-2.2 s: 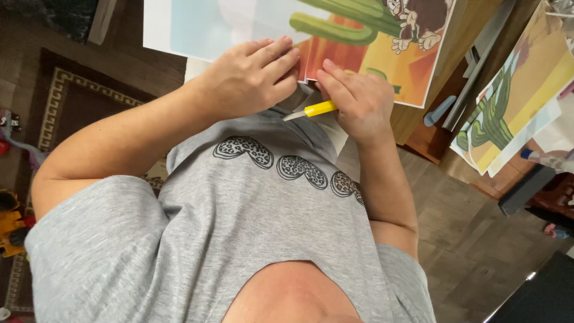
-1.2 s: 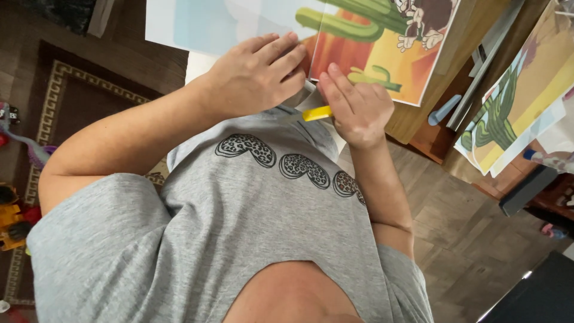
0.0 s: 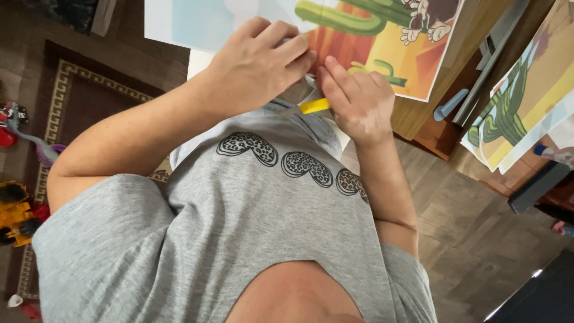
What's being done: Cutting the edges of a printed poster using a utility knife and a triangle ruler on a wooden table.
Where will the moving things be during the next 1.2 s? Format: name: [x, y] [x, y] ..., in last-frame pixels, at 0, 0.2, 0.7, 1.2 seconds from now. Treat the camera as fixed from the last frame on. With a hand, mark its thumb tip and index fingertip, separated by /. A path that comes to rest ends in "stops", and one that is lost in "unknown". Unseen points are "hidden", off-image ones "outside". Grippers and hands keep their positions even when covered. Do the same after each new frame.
dinosaur desert poster: [305, 20] [307, 17] outside outside
yellow utility knife: [313, 107] [320, 108] [353, 85] outside
left hand: [305, 60]/[306, 52] [302, 67]/[309, 51] [304, 70]/[301, 70] [325, 94]/[317, 69]
right hand: [324, 73]/[319, 70] [314, 85]/[321, 70] [343, 61]/[349, 47] outside

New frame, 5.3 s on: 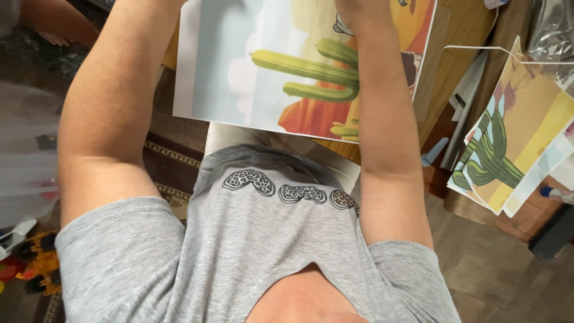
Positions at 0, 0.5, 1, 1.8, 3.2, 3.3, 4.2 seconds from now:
dinosaur desert poster: [300, 45] [304, 51] [308, 59] stops
yellow utility knife: hidden hidden [398, 108] [360, 234] [407, 246] [407, 243] [393, 227]

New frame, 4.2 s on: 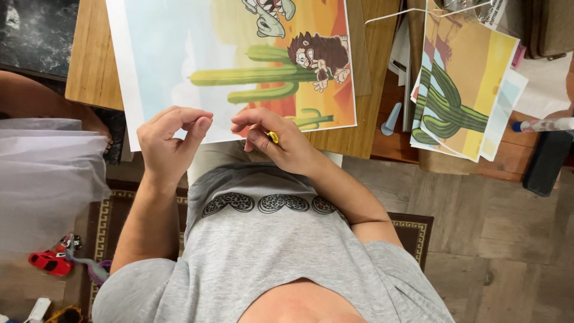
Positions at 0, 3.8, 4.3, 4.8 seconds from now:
yellow utility knife: [273, 137] [153, 111] [155, 102] [153, 98]
left hand: [210, 113]/[212, 118] [166, 115]/[191, 112] [165, 104]/[190, 104] [163, 100]/[190, 101]

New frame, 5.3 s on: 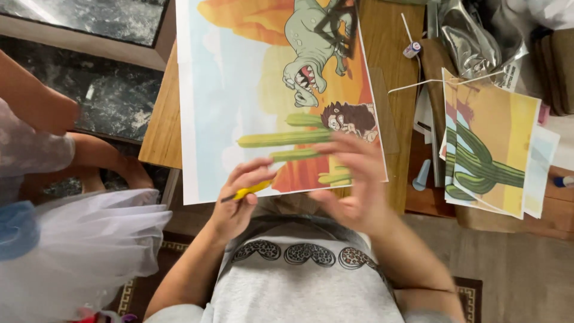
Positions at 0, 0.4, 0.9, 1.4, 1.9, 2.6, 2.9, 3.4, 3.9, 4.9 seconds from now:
dinosaur desert poster: [274, 74] [274, 74] [274, 74] [274, 74] [274, 74] [270, 64] [272, 62] [273, 89] [231, 121] [212, 86]
yellow utility knife: [249, 190] [275, 205] [334, 179] [345, 59] [341, 35] [371, 13] outside [485, 36] [461, 150] [422, 187]
smoky transparent triangle ruler: [340, 30] [340, 30] [340, 30] [340, 30] [329, 12] [341, 10] outside [445, 43] [432, 128] [406, 155]
left hand: [251, 199]/[274, 174] [289, 222]/[302, 173] [284, 208]/[284, 163] [260, 196]/[278, 169] [256, 180]/[269, 167] [267, 169]/[269, 159] [266, 165]/[269, 154] [241, 181]/[248, 173] [118, 172]/[135, 167] [119, 71]/[126, 73]
right hand: [313, 197]/[339, 159] [275, 212]/[277, 198] [328, 173]/[325, 158] [338, 61]/[353, 55] [336, 42]/[349, 36] [349, 39]/[375, 35] [392, 9]/[398, 6] [461, 41]/[462, 49] [442, 150]/[440, 147] [406, 185]/[405, 184]

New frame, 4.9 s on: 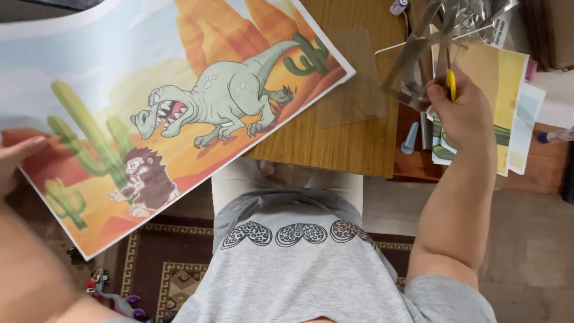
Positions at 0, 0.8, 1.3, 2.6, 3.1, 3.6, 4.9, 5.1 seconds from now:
dinosaur desert poster: [157, 99] [185, 100] [212, 102] [225, 89] [247, 81] [254, 83] stops
yellow utility knife: [451, 83] [441, 41] [358, 81] [375, 51] [388, 44] [371, 58] [379, 64] [380, 63]
smoky transparent triangle ruler: [423, 58] [415, 24] [336, 91] [375, 31] [371, 72] [368, 80] [363, 83] [362, 83]
right hand: [433, 89]/[431, 89] [429, 48]/[423, 55] [349, 90]/[340, 67] [370, 32]/[344, 62] [385, 55]/[391, 44] [375, 65]/[382, 51] [382, 65]/[375, 57] [381, 63]/[375, 57]

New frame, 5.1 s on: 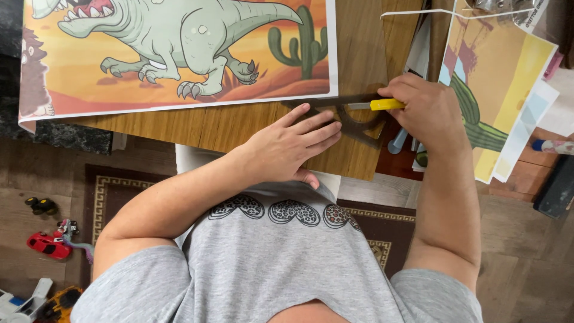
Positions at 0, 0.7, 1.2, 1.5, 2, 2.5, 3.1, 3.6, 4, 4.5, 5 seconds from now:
yellow utility knife: [384, 105] [393, 110] [395, 109] [394, 109] [395, 109] [396, 108] [354, 109] [353, 111] [353, 111] [369, 90] [349, 97]
left hand: [316, 192]/[339, 135] [322, 188]/[340, 132] [324, 189]/[348, 133] [330, 188]/[347, 132] [330, 189]/[347, 132] [331, 190]/[348, 132] [326, 191]/[347, 133] [327, 192]/[347, 133] [327, 192]/[347, 133] [333, 189]/[349, 128] [331, 189]/[345, 128]
right hand: [385, 105]/[383, 95] [391, 112]/[387, 89] [391, 112]/[387, 89] [389, 114]/[388, 90] [392, 114]/[388, 90] [388, 114]/[387, 88] [361, 108]/[339, 88] [363, 108]/[337, 88] [364, 108]/[336, 88] [367, 100]/[378, 81] [354, 101]/[363, 93]

